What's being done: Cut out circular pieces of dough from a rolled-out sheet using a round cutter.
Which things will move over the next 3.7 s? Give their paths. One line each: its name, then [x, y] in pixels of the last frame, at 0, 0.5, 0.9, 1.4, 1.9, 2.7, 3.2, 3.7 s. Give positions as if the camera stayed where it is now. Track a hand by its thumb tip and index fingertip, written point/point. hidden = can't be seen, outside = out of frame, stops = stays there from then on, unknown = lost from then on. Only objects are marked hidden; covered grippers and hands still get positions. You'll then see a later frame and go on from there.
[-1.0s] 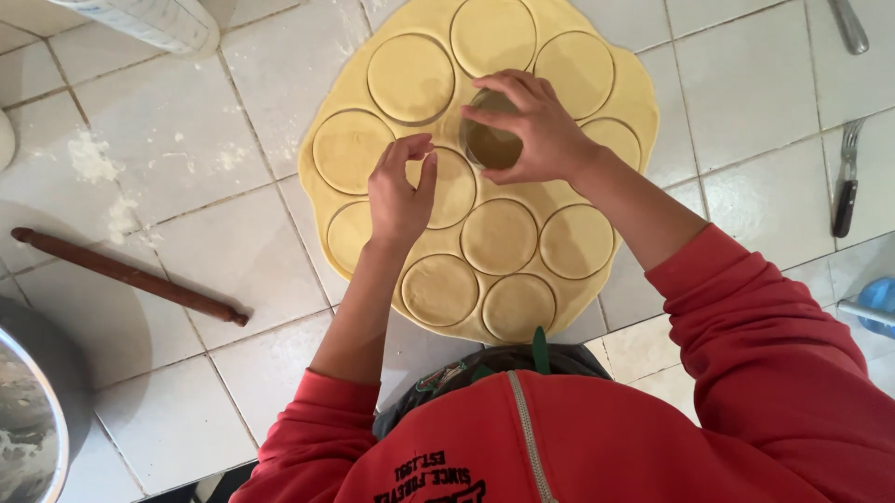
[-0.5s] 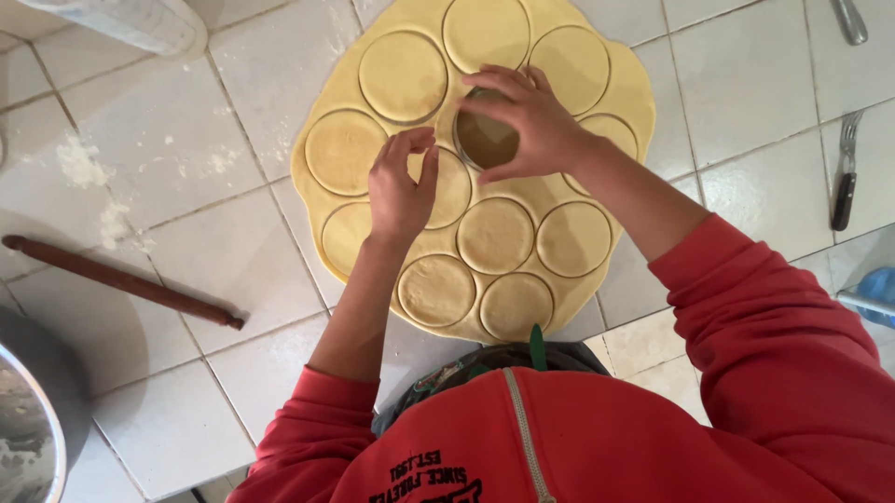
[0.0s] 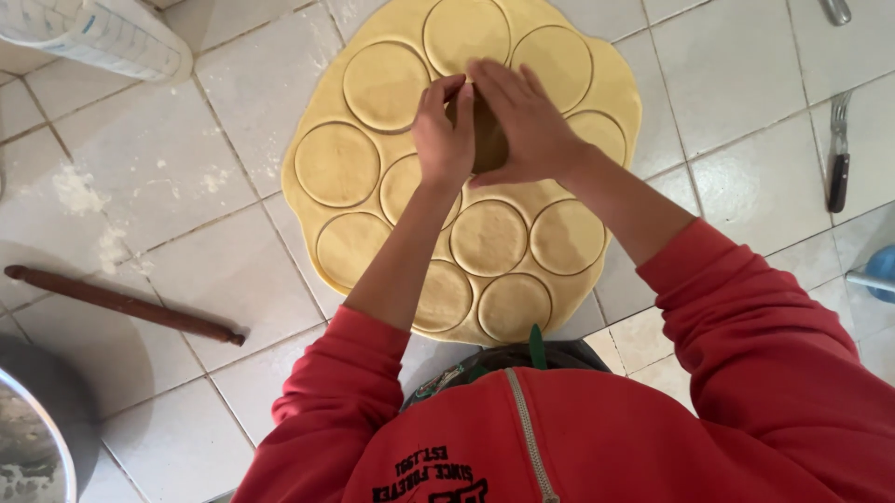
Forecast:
round metal dough cutter: [482, 131] [480, 137] [478, 137] [473, 136] [466, 132] [471, 132] [566, 58] [673, 175]
left hand: [463, 91]/[458, 82] [454, 96]/[441, 79] [447, 91]/[441, 84] [448, 91]/[445, 84] [433, 96]/[435, 93] [442, 89]/[443, 87] [446, 168]/[433, 140] [434, 275]/[424, 253]
right hand: [471, 184]/[474, 69] [470, 178]/[467, 90] [472, 173]/[461, 88] [465, 172]/[462, 88] [468, 172]/[450, 88] [466, 171]/[457, 87] [550, 123]/outside [635, 186]/[716, 139]

